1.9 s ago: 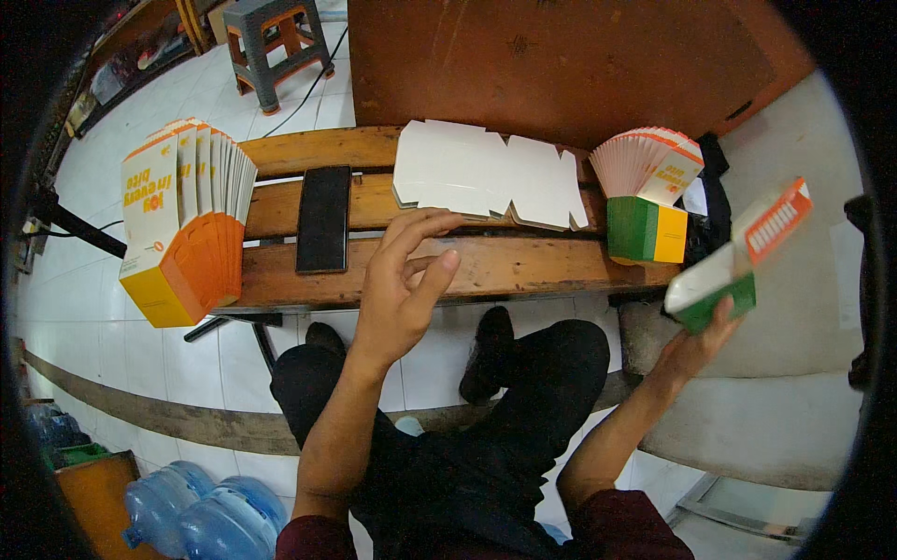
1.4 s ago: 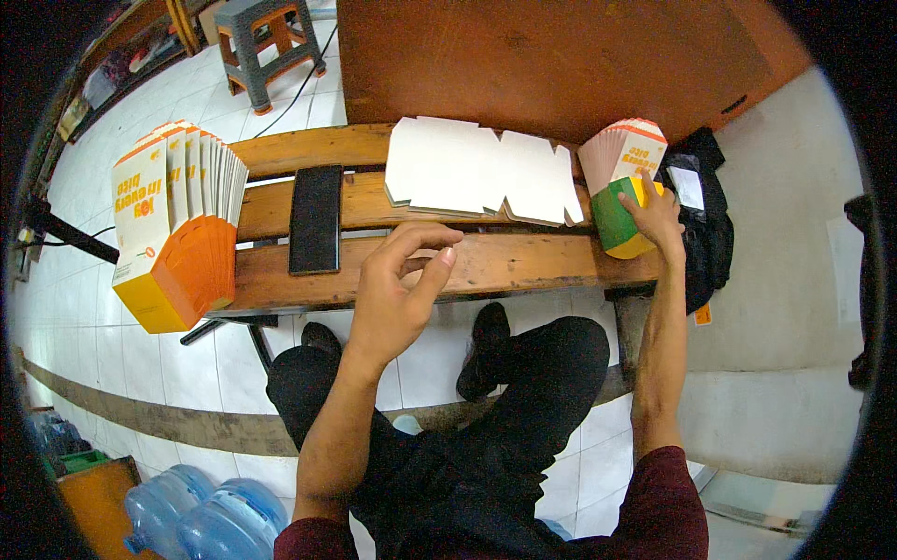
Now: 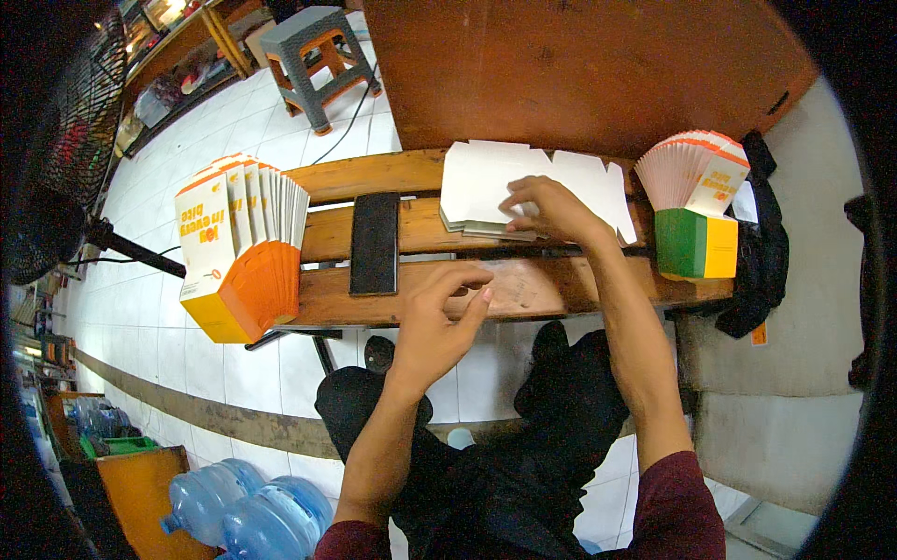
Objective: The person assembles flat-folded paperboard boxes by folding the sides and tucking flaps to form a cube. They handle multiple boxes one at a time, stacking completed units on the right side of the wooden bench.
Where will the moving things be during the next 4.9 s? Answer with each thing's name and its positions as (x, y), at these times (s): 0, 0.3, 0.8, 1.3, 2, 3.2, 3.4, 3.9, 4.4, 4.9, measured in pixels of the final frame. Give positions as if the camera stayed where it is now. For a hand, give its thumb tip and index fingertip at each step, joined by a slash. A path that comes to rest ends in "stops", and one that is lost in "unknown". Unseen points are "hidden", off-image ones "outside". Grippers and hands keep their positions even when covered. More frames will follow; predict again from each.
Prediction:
green, yellow and white paperboard box: (533, 189) (541, 194) (571, 227) (539, 246) (557, 272) (517, 252) (527, 256) (527, 259) (503, 231) (494, 232)
left hand: (487, 292)/(484, 277) (468, 261)/(458, 242) (496, 274)/(492, 261) (491, 279)/(495, 249) (502, 317)/(517, 286) (508, 241)/(511, 217) (511, 236)/(508, 217) (519, 243)/(517, 224) stops
right hand: (511, 225)/(504, 203) (517, 209)/(526, 204) (542, 252)/(546, 236) (514, 279)/(514, 272) (529, 286)/(526, 248) (557, 242)/(555, 241) (563, 231)/(564, 225) (538, 245)/(539, 240) (536, 248)/(538, 248) (538, 253)/(541, 251)

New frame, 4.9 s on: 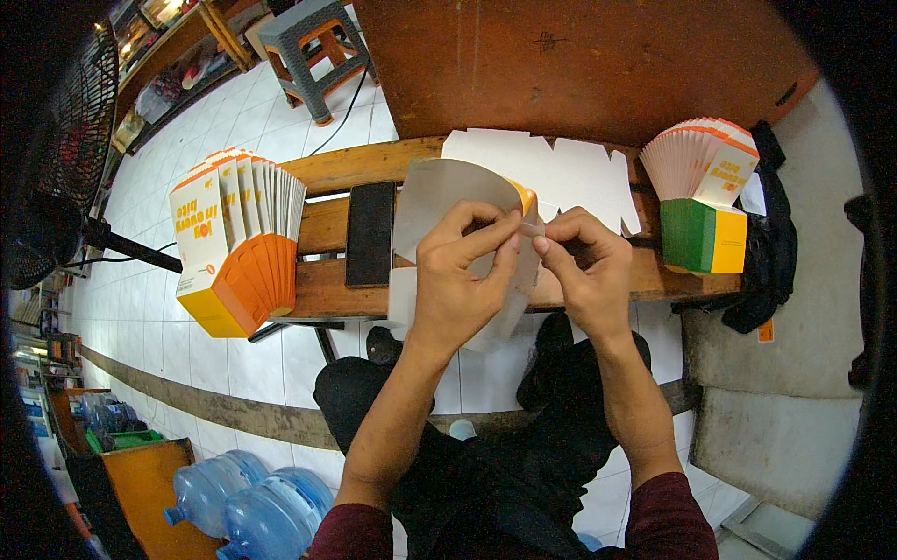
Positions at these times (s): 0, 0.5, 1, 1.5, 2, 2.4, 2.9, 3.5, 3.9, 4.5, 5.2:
green, yellow and white paperboard box: (474, 224) (463, 219) (451, 220) (428, 231) (498, 219) (416, 173) (434, 168) (452, 190) (450, 183) (490, 168) (518, 343)
left hand: (512, 237)/(518, 211) (516, 238)/(519, 211) (517, 232)/(520, 207) (532, 258)/(548, 229) (417, 203)/(472, 186) (441, 203)/(417, 179) (484, 228)/(484, 207) (520, 235)/(507, 219) (517, 242)/(504, 221) (468, 227)/(469, 193) (507, 312)/(506, 290)
right hand: (536, 244)/(539, 241) (530, 243)/(528, 229) (536, 240)/(535, 218) (549, 231)/(555, 199) (628, 204)/(634, 188) (531, 255)/(538, 223) (543, 229)/(543, 221) (535, 239)/(536, 232) (529, 241)/(533, 230) (593, 197)/(579, 164) (540, 317)/(525, 279)

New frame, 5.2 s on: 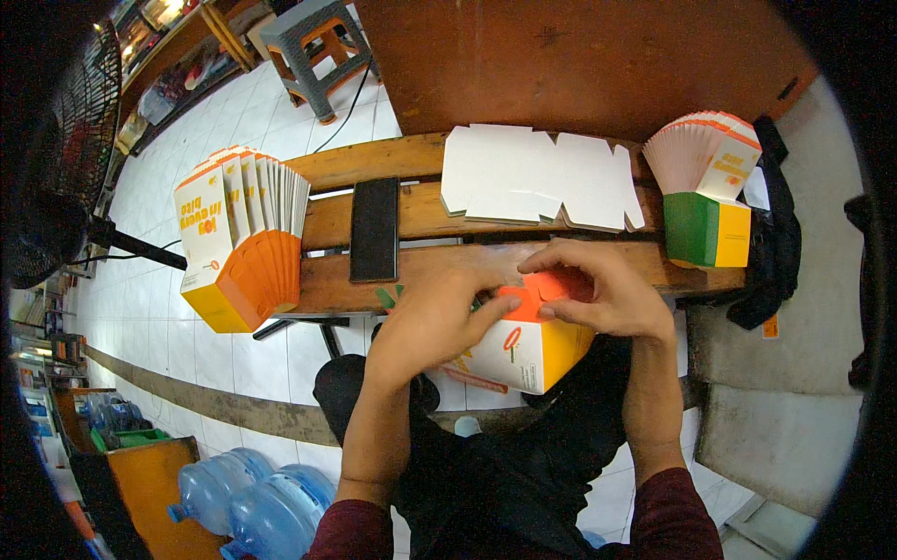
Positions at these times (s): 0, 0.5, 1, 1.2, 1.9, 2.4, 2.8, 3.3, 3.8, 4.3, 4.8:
green, yellow and white paperboard box: (521, 336) (504, 332) (511, 337) (514, 332) (505, 338) (521, 288) (543, 258) (557, 257) (568, 217) (569, 208) (545, 216)
left hand: (510, 305)/(510, 283) (504, 298)/(502, 293) (508, 309)/(509, 300) (513, 306)/(514, 294) (517, 309)/(515, 277) (494, 291)/(486, 259) (511, 259)/(495, 228) (539, 255)/(525, 237) (521, 243)/(514, 227) (522, 266)/(525, 239) (507, 282)/(532, 254)
right hand: (543, 310)/(528, 272) (534, 308)/(533, 292) (536, 322)/(532, 315) (544, 318)/(540, 310) (534, 334)/(522, 292) (585, 233)/(583, 213) (566, 246)/(578, 231) (577, 235)/(597, 224) (568, 252)/(571, 254) (542, 269)/(554, 276) (546, 284)/(556, 290)

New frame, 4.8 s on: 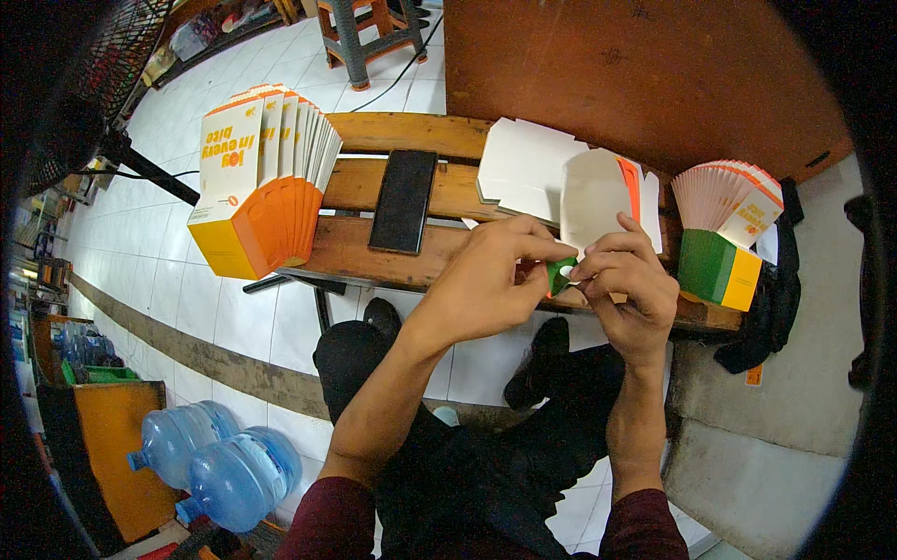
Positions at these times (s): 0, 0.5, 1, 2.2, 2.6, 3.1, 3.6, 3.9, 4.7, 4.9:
green, yellow and white paperboard box: (589, 221) (571, 217) (580, 222) (588, 222) (580, 237) (574, 341) (512, 240) (536, 237) (537, 218) (530, 237)
left hand: (540, 276)/(568, 254) (532, 276)/(561, 260) (537, 265)/(554, 248) (551, 293)/(563, 281) (552, 301)/(568, 287) (547, 343)/(541, 322) (532, 227)/(522, 198) (529, 228)/(530, 207) (567, 251)/(573, 223) (554, 246)/(557, 231)
right hand: (577, 286)/(588, 293) (568, 290)/(575, 287) (563, 293)/(570, 275) (574, 302)/(589, 295) (564, 305)/(575, 290) (644, 291)/(623, 322) (541, 289)/(557, 248) (593, 256)/(593, 248) (588, 250)/(593, 245) (588, 262)/(591, 256)

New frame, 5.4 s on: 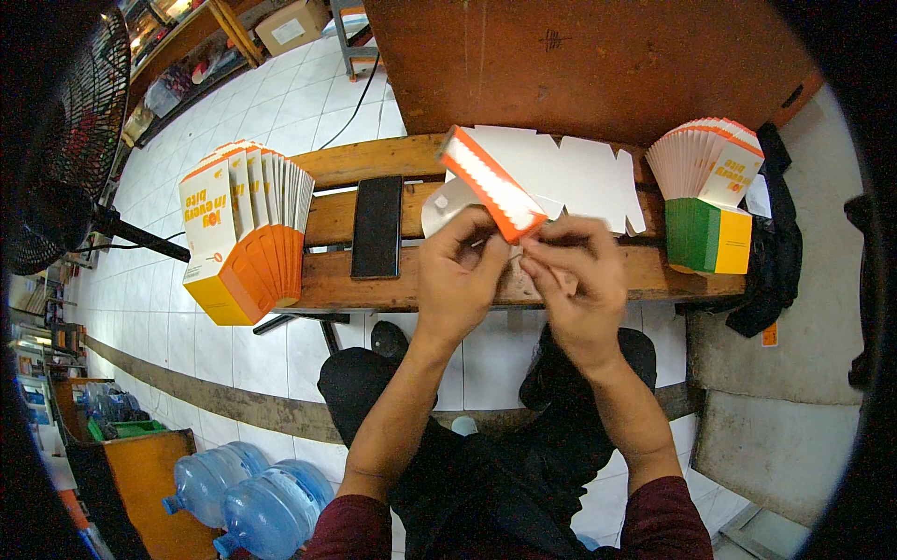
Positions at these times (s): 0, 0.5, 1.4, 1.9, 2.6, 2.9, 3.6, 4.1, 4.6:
green, yellow and white paperboard box: (491, 210) (525, 311) (519, 345) (502, 259) (521, 248) (554, 321) (699, 200) (712, 207) (715, 212)
nested stack of green-sided boxes: (699, 178) (699, 178) (699, 178) (699, 178) (699, 178) (699, 178) (680, 175) (693, 178) (697, 180)
left hand: (506, 232)/(512, 220) (533, 270)/(537, 239) (478, 217)/(484, 249) (447, 197)/(475, 219) (468, 214)/(462, 208) (544, 263)/(541, 270) (527, 251)/(529, 219) (506, 233)/(511, 206) (446, 233)/(450, 210)
right hand: (528, 262)/(537, 251) (530, 250)/(534, 228) (554, 232)/(543, 260) (541, 226)/(526, 225) (571, 303)/(533, 271) (602, 339)/(563, 297) (707, 205)/(720, 184) (716, 213)/(742, 196) (518, 228)/(504, 173)

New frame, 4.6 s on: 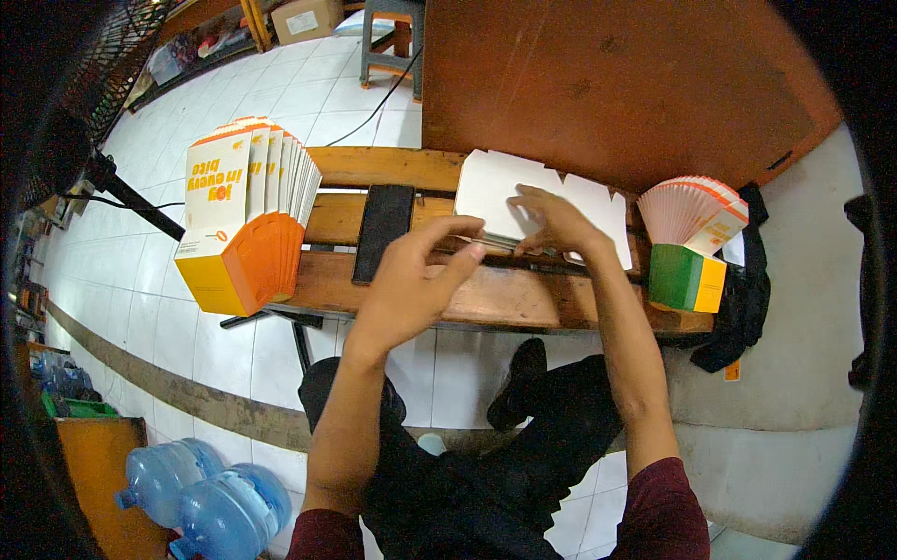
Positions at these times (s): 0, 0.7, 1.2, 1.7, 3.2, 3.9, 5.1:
green, yellow and white paperboard box blank: (541, 207) (563, 230) (543, 236) (542, 221) (562, 235) (530, 262) (475, 242)
left hand: (475, 249)/(477, 228) (513, 263)/(501, 250) (517, 258)/(511, 250) (501, 258)/(490, 249) (517, 253)/(520, 230) (530, 274)/(531, 258) (496, 235)/(491, 203)
right hand: (516, 254)/(509, 201) (540, 247)/(551, 247) (517, 261)/(507, 232) (527, 245)/(525, 241) (538, 263)/(540, 255) (543, 265)/(540, 231) (562, 255)/(557, 253)

